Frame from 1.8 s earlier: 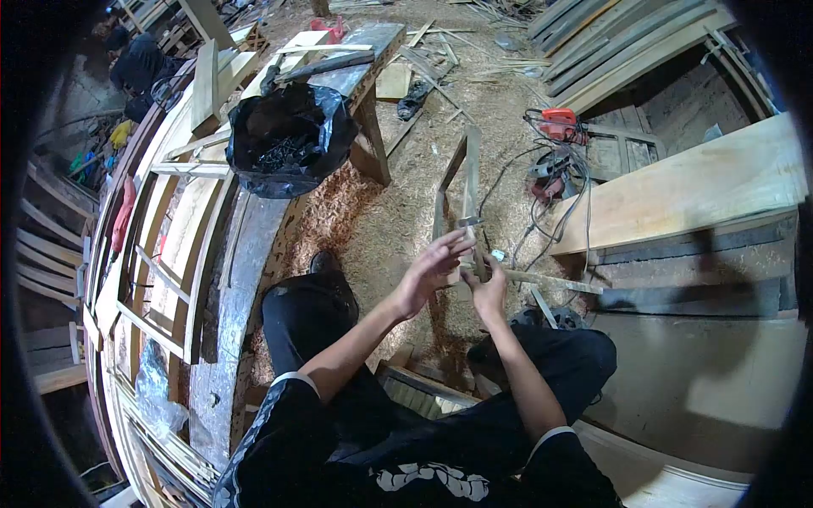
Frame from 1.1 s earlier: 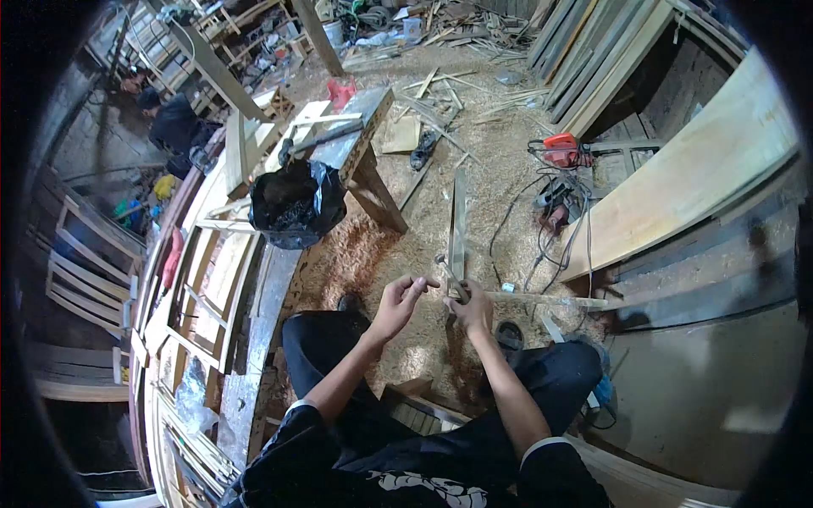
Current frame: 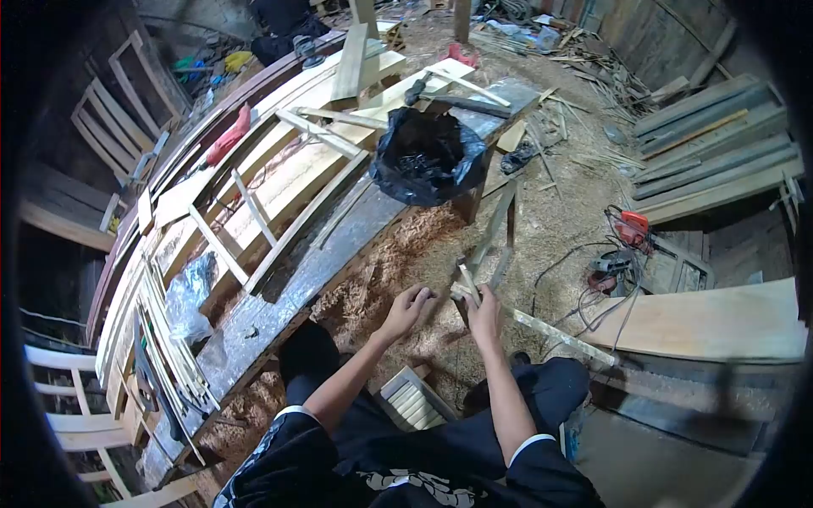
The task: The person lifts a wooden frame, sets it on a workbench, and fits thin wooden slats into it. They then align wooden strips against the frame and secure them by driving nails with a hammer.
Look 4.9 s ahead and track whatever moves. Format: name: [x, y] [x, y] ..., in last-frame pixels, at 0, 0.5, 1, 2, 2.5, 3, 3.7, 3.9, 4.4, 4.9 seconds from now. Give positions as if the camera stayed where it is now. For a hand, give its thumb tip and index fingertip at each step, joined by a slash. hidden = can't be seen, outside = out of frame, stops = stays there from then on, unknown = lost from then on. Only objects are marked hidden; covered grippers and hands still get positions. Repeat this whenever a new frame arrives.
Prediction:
hammer with wooden handle: [470, 283] [459, 280] [419, 275] [160, 282] [170, 328] [167, 325] [164, 319] [159, 311] [248, 267] [522, 228]
thin pale wooden slat: hidden hidden hidden hidden hidden [148, 324] [140, 317] [138, 299] [231, 243] [496, 188]
left hand: [427, 291]/[430, 295] [407, 297]/[411, 298] [343, 299]/[347, 288] [137, 361]/[135, 352] [172, 349]/[164, 339] [167, 352]/[160, 342] [150, 354]/[138, 341] [141, 352]/[127, 334] [216, 278]/[217, 254] [488, 235]/[485, 212]
right hand: [468, 295]/[476, 289] [462, 294]/[471, 286] [416, 288]/[429, 280] [162, 300]/[170, 281] [169, 339]/[175, 329] [165, 335]/[171, 327] [163, 330]/[168, 321] [156, 324]/[165, 316] [240, 300]/[252, 280] [482, 261]/[502, 254]

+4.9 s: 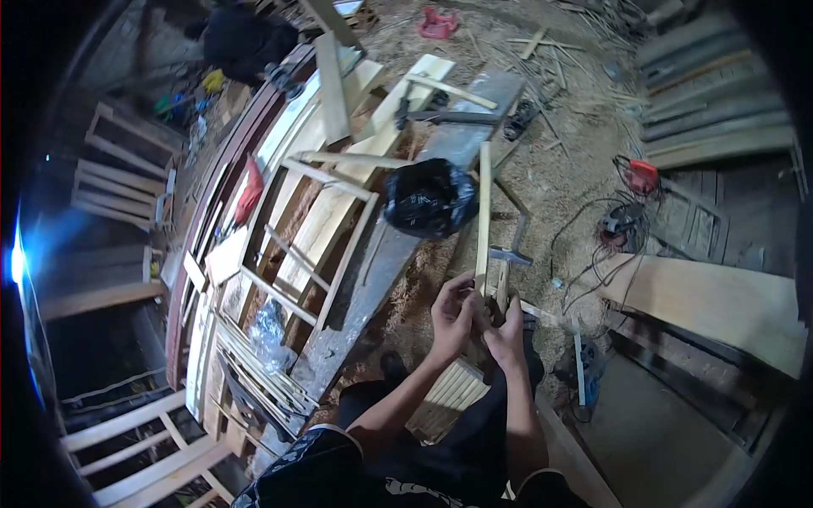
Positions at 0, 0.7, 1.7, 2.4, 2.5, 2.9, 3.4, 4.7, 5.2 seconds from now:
hammer with wooden handle: [503, 277] [526, 244] [507, 258] [544, 264] [546, 267] [549, 277] [566, 284] [572, 310] [575, 316]
rectangular wooden frame with one attached slat: [503, 235] [503, 235] [503, 235] [503, 235] [503, 235] [503, 235] [509, 238] [529, 239] [526, 236]
thin pale wooden slat: [483, 241] [515, 226] [506, 228] [547, 239] [548, 247] [559, 253] [575, 273] [562, 306] [569, 314]
left hand: [475, 296]/[472, 276] [423, 212]/[421, 196] [413, 203]/[412, 194] [490, 247]/[487, 236] [499, 254]/[497, 244] [510, 266]/[510, 260] [521, 276]/[526, 266] [514, 303]/[520, 295] [510, 297]/[513, 293]
right hand: [474, 310]/[490, 298] [509, 275]/[525, 264] [497, 285]/[515, 269] [540, 283]/[552, 271] [541, 285]/[553, 273] [553, 290]/[562, 280] [570, 293]/[577, 284] [574, 317]/[579, 310] [578, 325]/[584, 316]

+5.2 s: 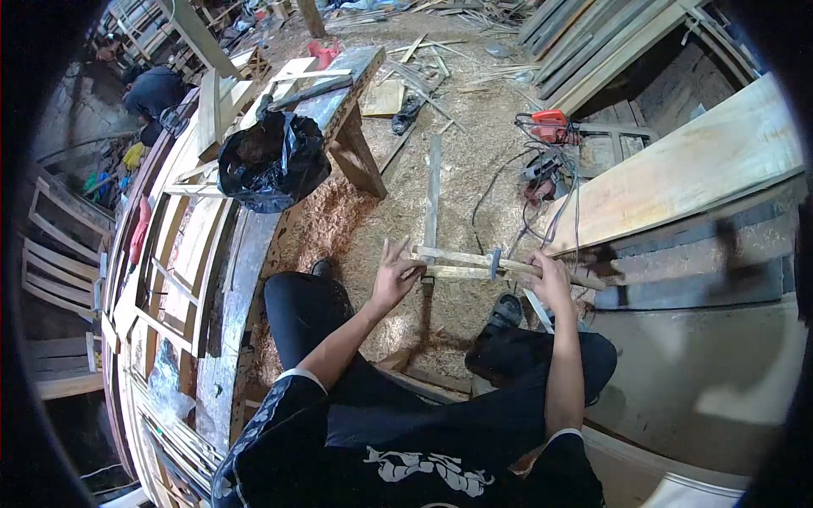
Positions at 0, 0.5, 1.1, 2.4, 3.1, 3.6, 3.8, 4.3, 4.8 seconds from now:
hammer with wooden handle: [518, 267] [505, 262] [478, 250] [468, 253] [455, 258] [443, 255] stops
thin pale wooden slat: [508, 264] [499, 267] [493, 264] stops
left hand: [420, 268]/[422, 260] [423, 272]/[423, 263] [418, 266]/[418, 259] [414, 268]/[413, 259] [416, 268]/[416, 257] [416, 265]/[416, 255] [416, 262]/[415, 251] [410, 254]/[407, 246] [419, 263]/[418, 256]
right hand: [527, 276]/[531, 261] [507, 271]/[513, 258] [481, 259]/[487, 246] [473, 262]/[478, 247] [462, 264]/[468, 257] [448, 262]/[451, 251] stops

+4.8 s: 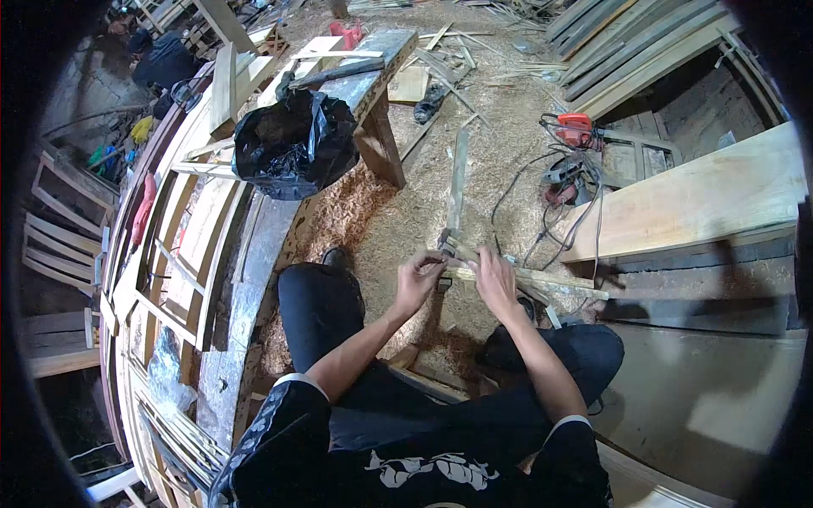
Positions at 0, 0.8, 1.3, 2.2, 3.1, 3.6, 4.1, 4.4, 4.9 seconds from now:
hammer with wooden handle: [470, 253] [469, 253] [470, 254] [470, 255] [472, 249] [469, 250] [485, 246] [489, 257] [479, 274]
right hand: [473, 263]/[481, 252] [472, 263]/[479, 253] [472, 264]/[480, 252] [473, 263]/[481, 252] [475, 259]/[482, 249] [474, 260]/[480, 240] [486, 260]/[493, 252] [494, 273]/[501, 268] [485, 291]/[490, 275]

